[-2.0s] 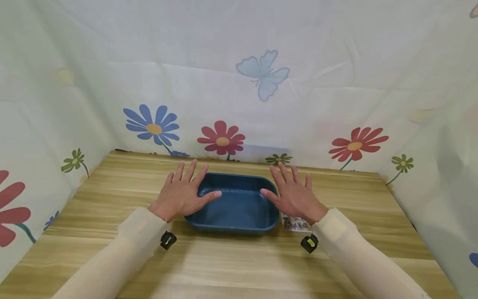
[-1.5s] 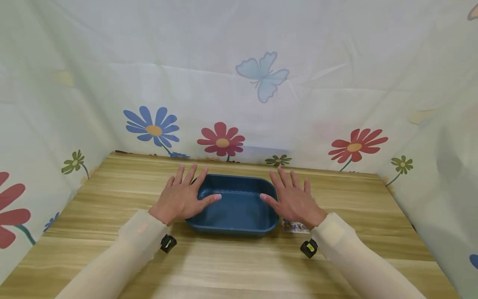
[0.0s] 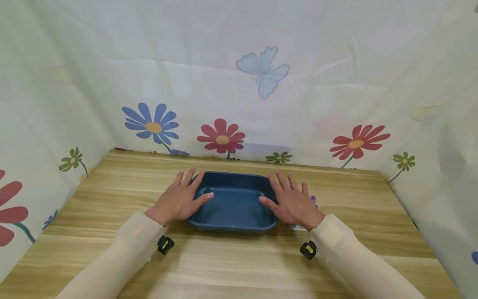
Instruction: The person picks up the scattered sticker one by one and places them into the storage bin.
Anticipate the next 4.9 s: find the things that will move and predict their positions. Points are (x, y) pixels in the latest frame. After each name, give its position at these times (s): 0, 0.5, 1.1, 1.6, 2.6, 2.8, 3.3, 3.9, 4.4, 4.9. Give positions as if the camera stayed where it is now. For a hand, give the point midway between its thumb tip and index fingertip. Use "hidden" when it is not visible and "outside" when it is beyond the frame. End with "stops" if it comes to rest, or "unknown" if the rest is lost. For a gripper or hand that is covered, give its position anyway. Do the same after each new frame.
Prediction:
left hand: (204, 182) (199, 179) (195, 178) stops

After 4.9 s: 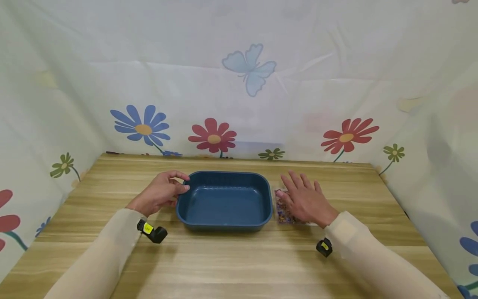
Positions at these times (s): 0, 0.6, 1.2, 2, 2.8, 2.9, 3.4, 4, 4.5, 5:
right hand: (275, 183) (283, 185) (290, 188) (295, 189) (294, 188) (294, 188) (292, 189) (293, 190) (294, 189) (296, 185)

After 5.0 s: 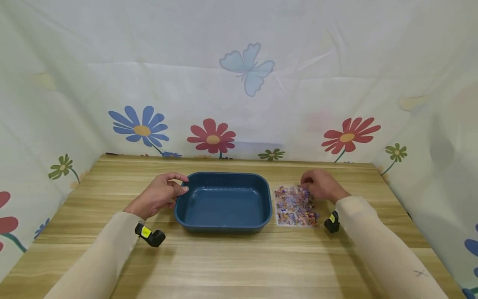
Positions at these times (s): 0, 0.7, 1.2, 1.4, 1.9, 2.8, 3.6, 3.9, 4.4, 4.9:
clear cartoon sticker sheet: (295, 204) (295, 201) (294, 198) (296, 195) (298, 192) (286, 192) (276, 194) (271, 195) (260, 197) (252, 197)
right hand: (296, 186) (298, 182) (298, 182) (299, 181) (300, 179) (289, 176) (280, 177) (276, 177) (266, 177) (260, 176)

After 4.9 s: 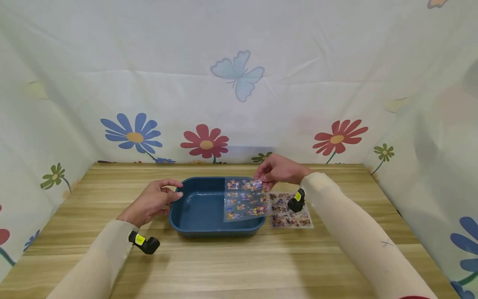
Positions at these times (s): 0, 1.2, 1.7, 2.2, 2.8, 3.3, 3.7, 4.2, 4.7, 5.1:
clear cartoon sticker sheet: (246, 199) (228, 201) (221, 205) (219, 208) (220, 211) stops
right hand: (253, 179) (235, 179) (228, 182) (227, 186) (226, 190) (225, 190) (226, 190) (224, 190) (225, 191) (226, 193)

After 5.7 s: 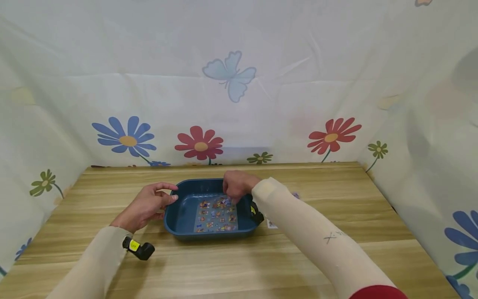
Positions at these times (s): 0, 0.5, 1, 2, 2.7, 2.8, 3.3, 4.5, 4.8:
right hand: (224, 196) (223, 193) (226, 194) (231, 190) (226, 191) (226, 191) (226, 191) (235, 184) (241, 181)

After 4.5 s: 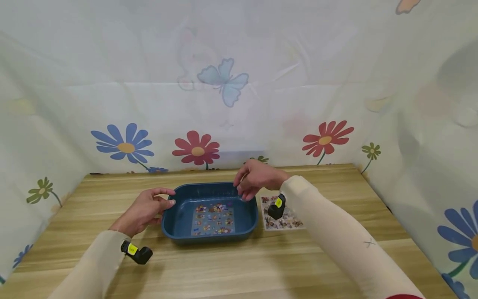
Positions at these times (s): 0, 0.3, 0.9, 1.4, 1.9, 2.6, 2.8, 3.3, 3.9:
right hand: (231, 187) (238, 184) (252, 183) (266, 184) (276, 187) (279, 194) stops

